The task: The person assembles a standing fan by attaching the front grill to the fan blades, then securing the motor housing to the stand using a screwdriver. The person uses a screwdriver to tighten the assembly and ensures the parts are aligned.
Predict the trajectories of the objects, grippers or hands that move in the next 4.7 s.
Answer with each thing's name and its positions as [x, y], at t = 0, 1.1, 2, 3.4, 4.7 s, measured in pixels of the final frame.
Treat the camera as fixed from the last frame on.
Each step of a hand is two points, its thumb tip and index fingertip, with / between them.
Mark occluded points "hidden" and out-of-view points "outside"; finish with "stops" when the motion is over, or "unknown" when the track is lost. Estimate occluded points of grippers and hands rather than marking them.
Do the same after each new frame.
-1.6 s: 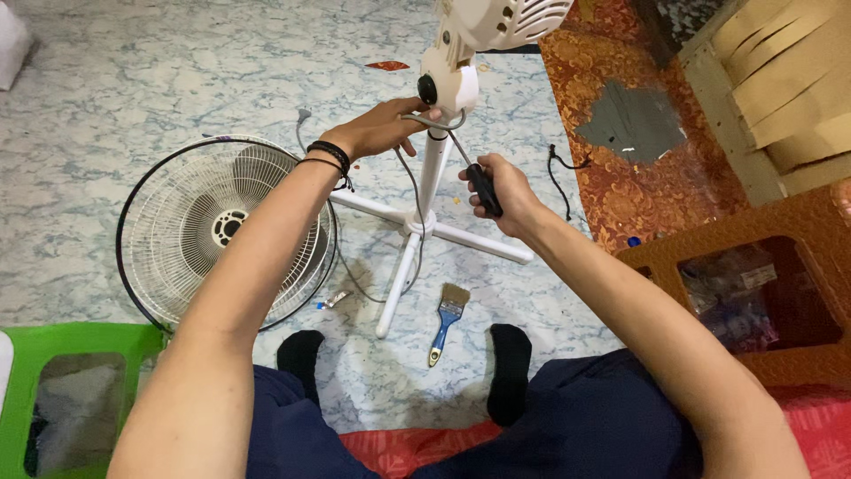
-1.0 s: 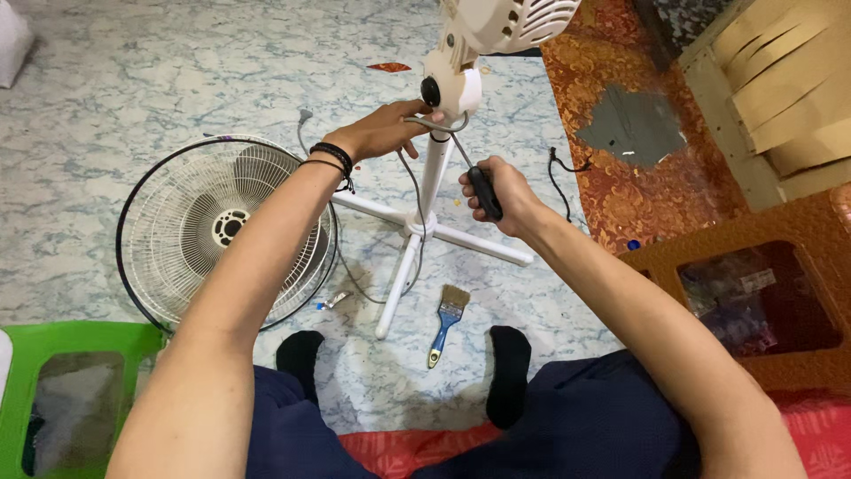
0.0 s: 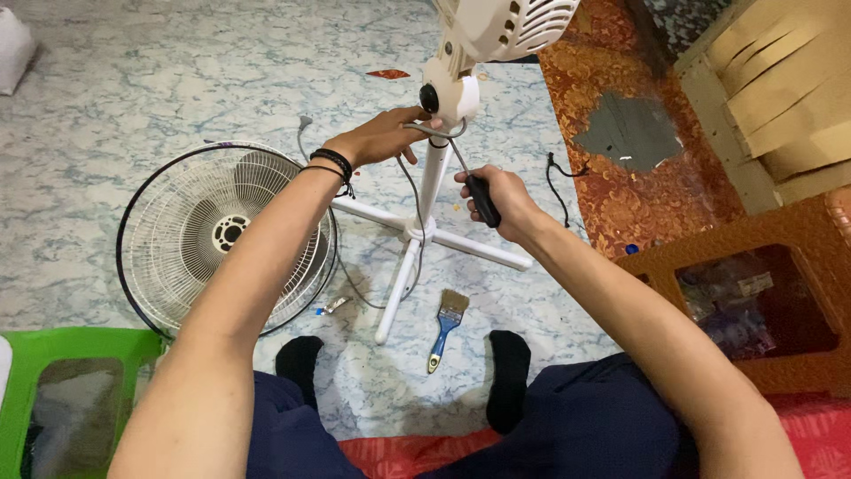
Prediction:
right hand: [472, 169]/[457, 178] [460, 177]/[458, 179] [471, 168]/[460, 182] [466, 146]/[471, 162] [479, 177]/[474, 176]

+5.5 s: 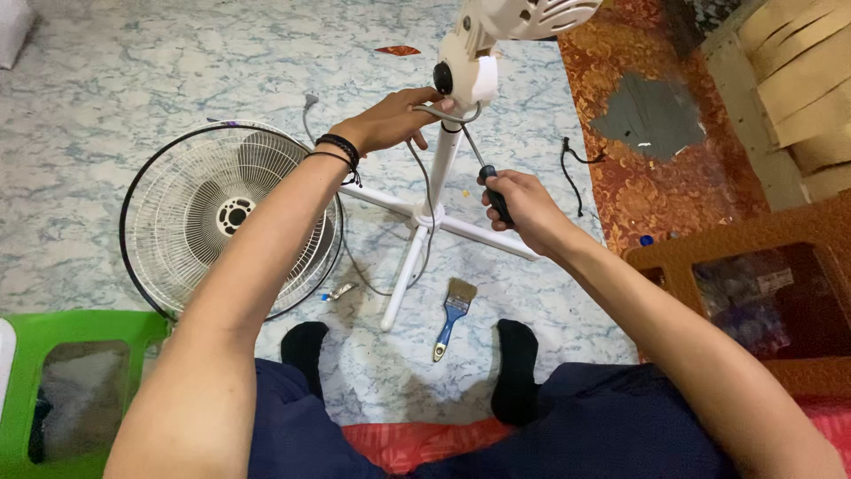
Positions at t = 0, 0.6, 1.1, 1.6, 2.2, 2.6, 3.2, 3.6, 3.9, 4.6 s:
right hand: [492, 181]/[481, 187] [494, 178]/[482, 185] [505, 170]/[477, 183] [503, 163]/[481, 188] [493, 180]/[471, 194] [493, 165]/[491, 182] [497, 165]/[492, 177] [486, 180]/[492, 171] [508, 160]/[480, 175] [485, 169]/[484, 179]

